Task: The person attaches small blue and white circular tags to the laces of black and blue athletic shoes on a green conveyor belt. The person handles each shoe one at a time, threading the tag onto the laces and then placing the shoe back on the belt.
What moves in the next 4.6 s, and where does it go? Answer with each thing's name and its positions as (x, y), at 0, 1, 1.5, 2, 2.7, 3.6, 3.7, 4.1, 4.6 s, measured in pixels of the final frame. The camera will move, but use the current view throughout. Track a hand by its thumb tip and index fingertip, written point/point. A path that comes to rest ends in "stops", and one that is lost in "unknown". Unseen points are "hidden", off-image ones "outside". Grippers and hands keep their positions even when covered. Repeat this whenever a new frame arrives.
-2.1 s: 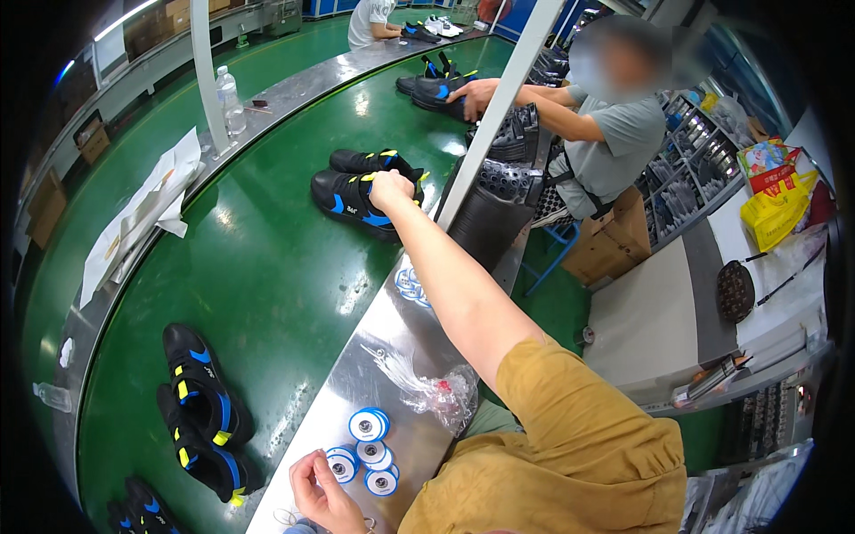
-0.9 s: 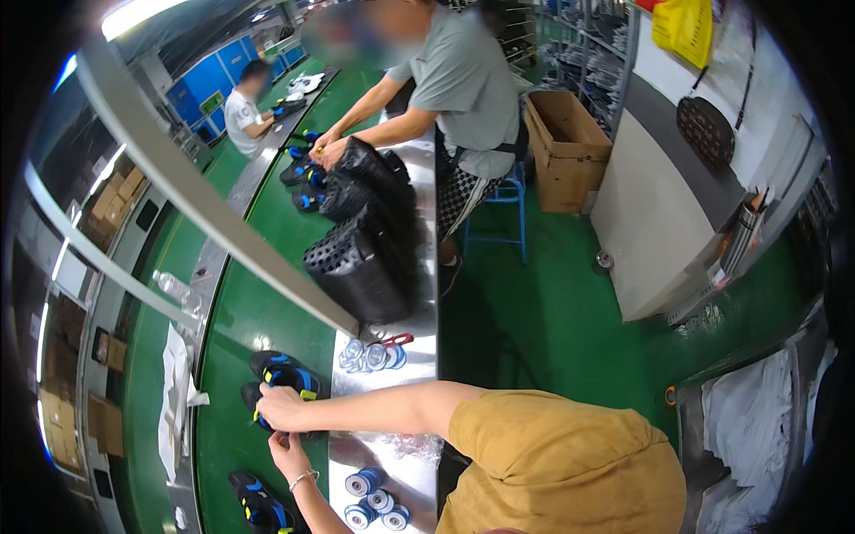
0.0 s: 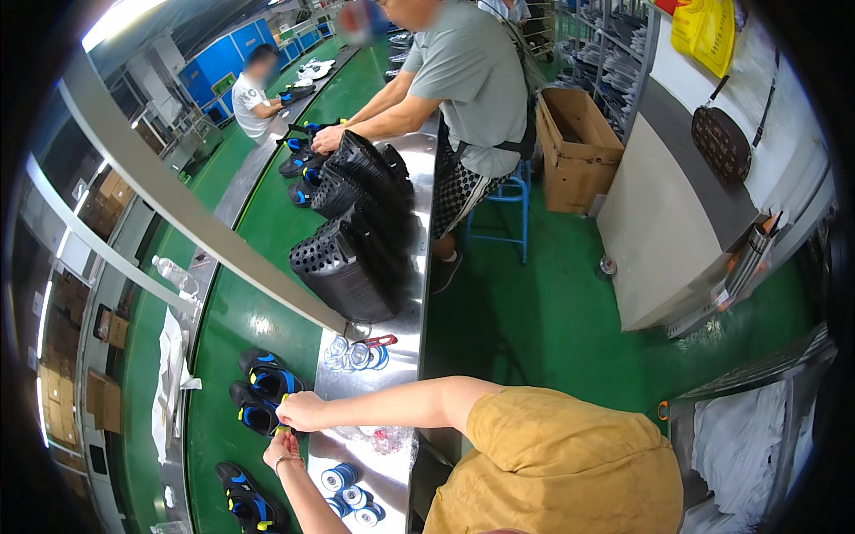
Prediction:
black and blue athletic shoe: (258, 413) (248, 431) (246, 439) (244, 434) (235, 473) stops
left hand: (278, 428)/(279, 429) (280, 443)/(279, 444) (283, 452)/(284, 450) (278, 461)/(280, 460) (275, 452)/(279, 453) (274, 460)/(277, 460) (274, 459)/(277, 459) (273, 475)/(264, 466) (276, 479)/(258, 468)
right hand: (285, 421)/(289, 422) (301, 428)/(305, 427) (296, 434)/(296, 432) (289, 450)/(286, 446) (266, 448)/(262, 446) (269, 459)/(271, 459) (268, 457)/(268, 458) (265, 467)/(265, 466) (271, 477)/(272, 476)

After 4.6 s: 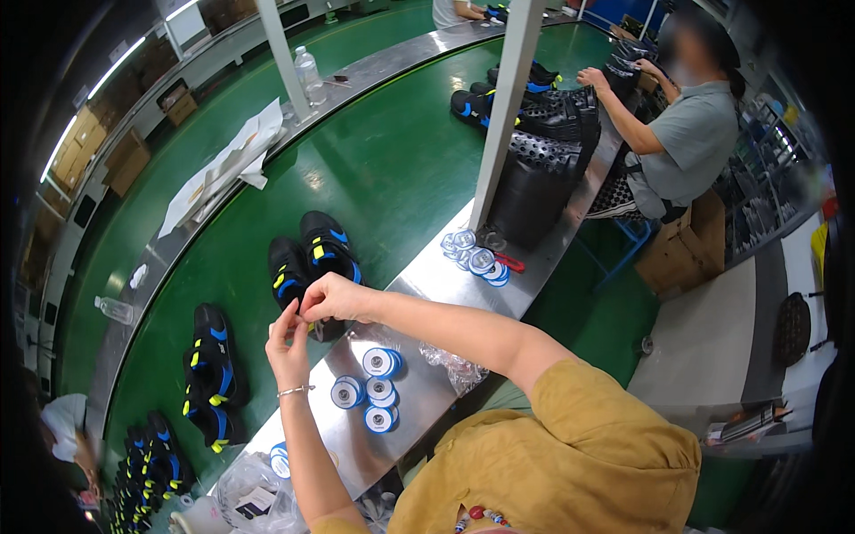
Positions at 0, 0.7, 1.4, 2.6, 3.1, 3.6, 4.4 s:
round blue and white tag: (322, 328) (312, 346) (303, 365) stops
thin clear plastic loop fastener: hidden hidden hidden (413, 302) (409, 270) (426, 260) (414, 303)
left hand: (304, 324)/(295, 301) (312, 328)/(310, 325) (402, 356)/(395, 340) (457, 349)/(433, 326) (463, 345)/(439, 323) (420, 371)/(410, 358) (361, 377)/(340, 370)
right hand: (305, 319)/(306, 318) (338, 289)/(337, 287) (399, 302)/(402, 295) (398, 286)/(406, 287) (405, 250)/(405, 251) (428, 252)/(430, 253) (410, 298)/(410, 300)

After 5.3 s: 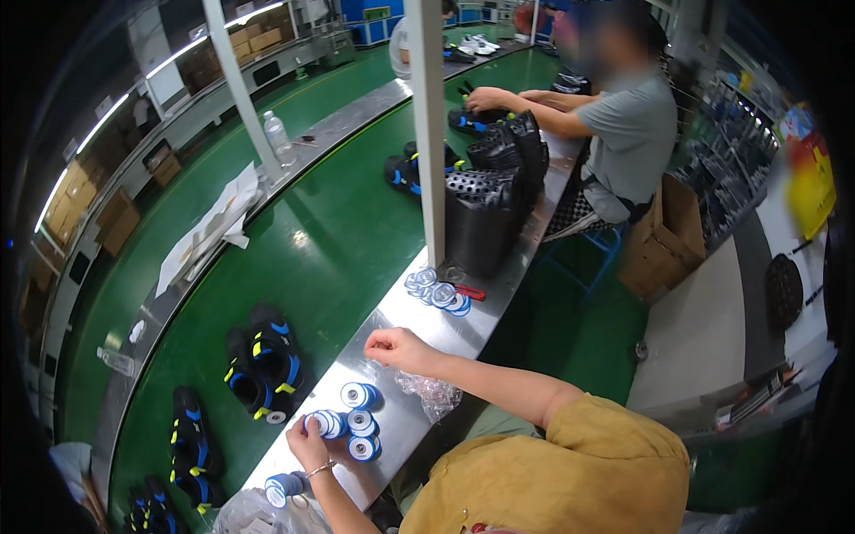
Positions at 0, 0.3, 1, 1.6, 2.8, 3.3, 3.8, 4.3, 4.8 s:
black and blue athletic shoe: (402, 175) (402, 175) (402, 175) (402, 175) (402, 175) (402, 175) (388, 194) (326, 257) (324, 269)
round blue and white tag: (318, 423) (310, 424) (341, 409) (352, 393) (350, 384) (338, 349) hidden hidden hidden
thin clear plastic loop fastener: (366, 358) (367, 356) (350, 394) (347, 393) (345, 392) hidden hidden hidden hidden
left hand: (313, 419)/(307, 416) (304, 416)/(309, 425) (333, 407)/(334, 402) (343, 403)/(346, 401) (339, 397)/(342, 394) (322, 370)/(322, 374) (316, 324)/(312, 322) (315, 321)/(314, 318) (341, 304)/(342, 308)
right hand: (366, 354)/(369, 356) (369, 354)/(371, 356) (356, 398)/(359, 392) (353, 396)/(361, 393) (354, 396)/(354, 388) (343, 359)/(344, 355) (405, 212)/(411, 206) (321, 310)/(323, 303) (381, 290)/(378, 288)

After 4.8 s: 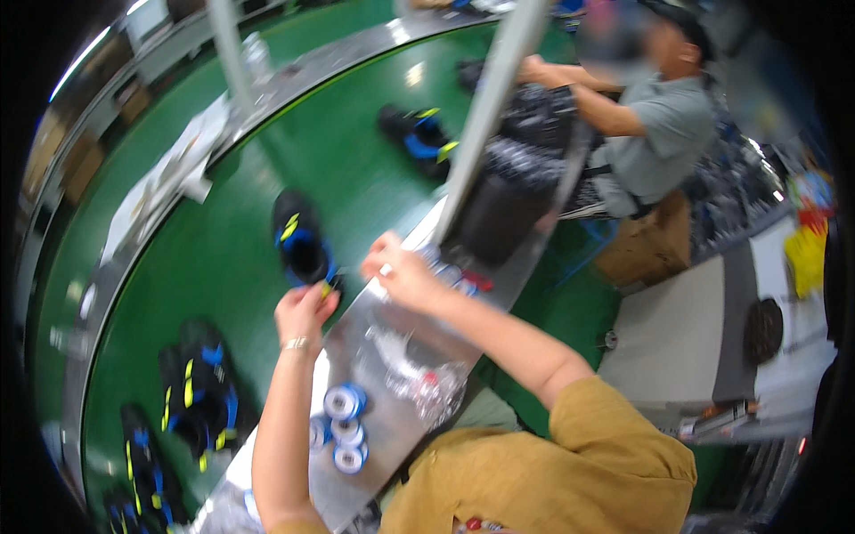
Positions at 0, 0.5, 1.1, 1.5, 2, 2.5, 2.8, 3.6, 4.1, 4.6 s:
black and blue athletic shoe: (303, 244) (297, 256) (294, 256) (250, 319) stops
round blue and white tag: hidden (364, 266) (337, 294) (318, 314) (318, 323) (308, 326) (304, 328) (296, 333) (298, 336) (290, 373)
thin clear plastic loop fastener: hidden hidden (306, 310) (303, 292) (293, 300) (279, 305) (274, 310) (275, 319) (295, 323) hidden
left hand: (320, 283)/(320, 287) (313, 301)/(314, 300) (295, 306)/(296, 315) (310, 294)/(307, 305) (290, 298)/(290, 309) (272, 322)/(276, 302) (280, 326)/(275, 297) (283, 331)/(272, 297) (284, 335)/(285, 331) (231, 396)/(231, 392)
right hand: (373, 272)/(369, 270) (350, 287)/(350, 283) (322, 298)/(319, 293) (307, 284)/(304, 279) (301, 297)/(297, 298) (288, 316)/(286, 310) (284, 320)/(283, 311) (287, 335)/(289, 327) (311, 322)/(313, 320) (422, 318)/(421, 315)

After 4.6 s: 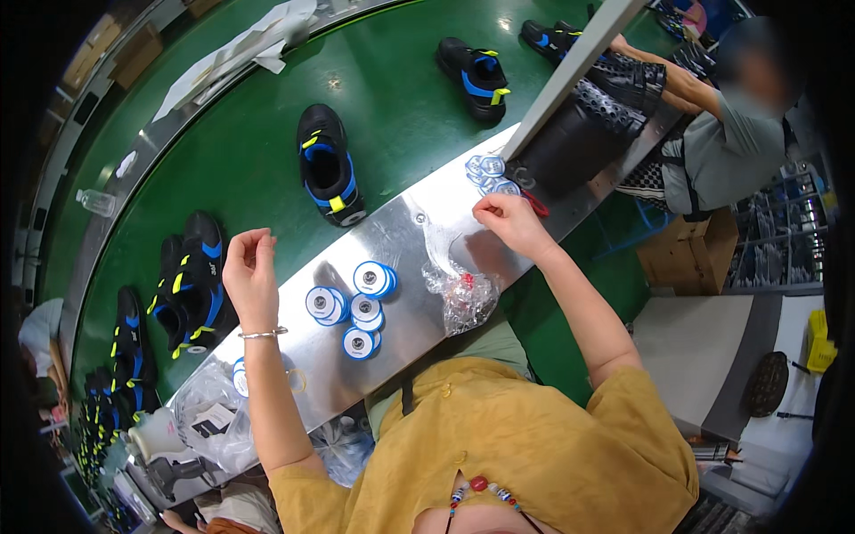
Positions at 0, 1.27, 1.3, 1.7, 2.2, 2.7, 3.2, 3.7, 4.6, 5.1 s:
black and blue athletic shoe: (474, 77) (474, 77) (474, 77) (474, 77) (474, 77) (474, 77) (474, 77) (474, 77) (474, 77) (437, 94)
thin clear plastic loop fastener: hidden (414, 200) (414, 197) (428, 153) (424, 243) (383, 274) (411, 234) (410, 234) (435, 238) (407, 222)
left hand: (266, 236)/(266, 234) (455, 288)/(452, 254) (455, 287)/(451, 254) (452, 288)/(448, 256) (418, 274)/(412, 257) (397, 281)/(410, 274) (292, 308)/(286, 293) (385, 276)/(363, 253) (365, 265)/(356, 257) (379, 270)/(374, 264)
right hand: (478, 215)/(477, 213) (418, 206)/(416, 205) (418, 204)/(417, 203) (435, 152)/(437, 150) (430, 240)/(435, 238) (393, 280)/(389, 280) (412, 247)/(404, 249) (405, 244)/(404, 248) (440, 243)/(438, 246) (447, 112)/(450, 100)

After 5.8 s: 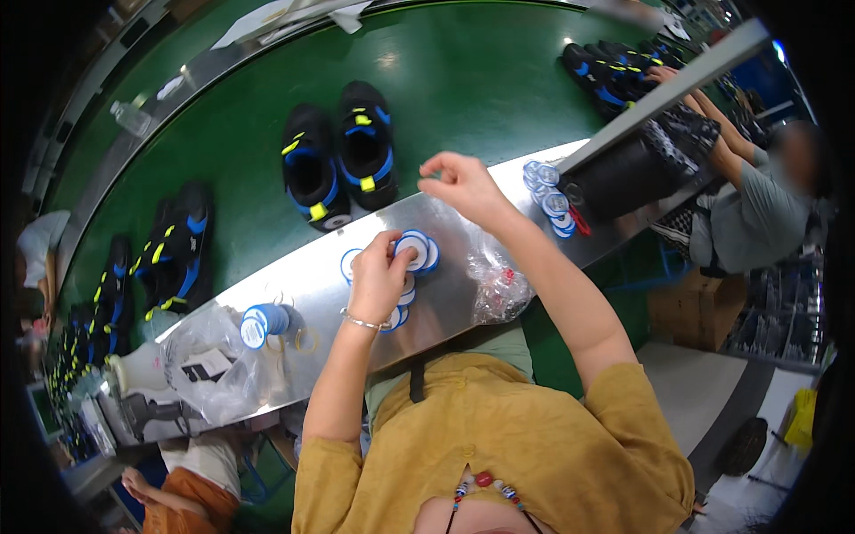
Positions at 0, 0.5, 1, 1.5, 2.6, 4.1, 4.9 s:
pair of black and blue athletic shoes: (596, 76) (596, 76) (596, 76) (596, 76) (596, 76) (575, 77) (554, 76)
round blue and white tag: (410, 252) (441, 257) (452, 251) (457, 244) (445, 249) hidden hidden
thin clear plastic loop fastener: (422, 180) (440, 245) (450, 242) (456, 240) (434, 242) hidden hidden
left hand: (410, 251)/(403, 238) (429, 249)/(426, 251) (435, 236)/(436, 237) (447, 248)/(445, 243) (424, 239)/(422, 246) (349, 331)/(350, 332) (354, 307)/(352, 307)
right hand: (422, 186)/(425, 174) (442, 250)/(447, 245) (457, 252)/(465, 251) (464, 248)/(467, 251) (443, 260)/(449, 260) (610, 82)/(609, 84) (568, 79)/(569, 80)

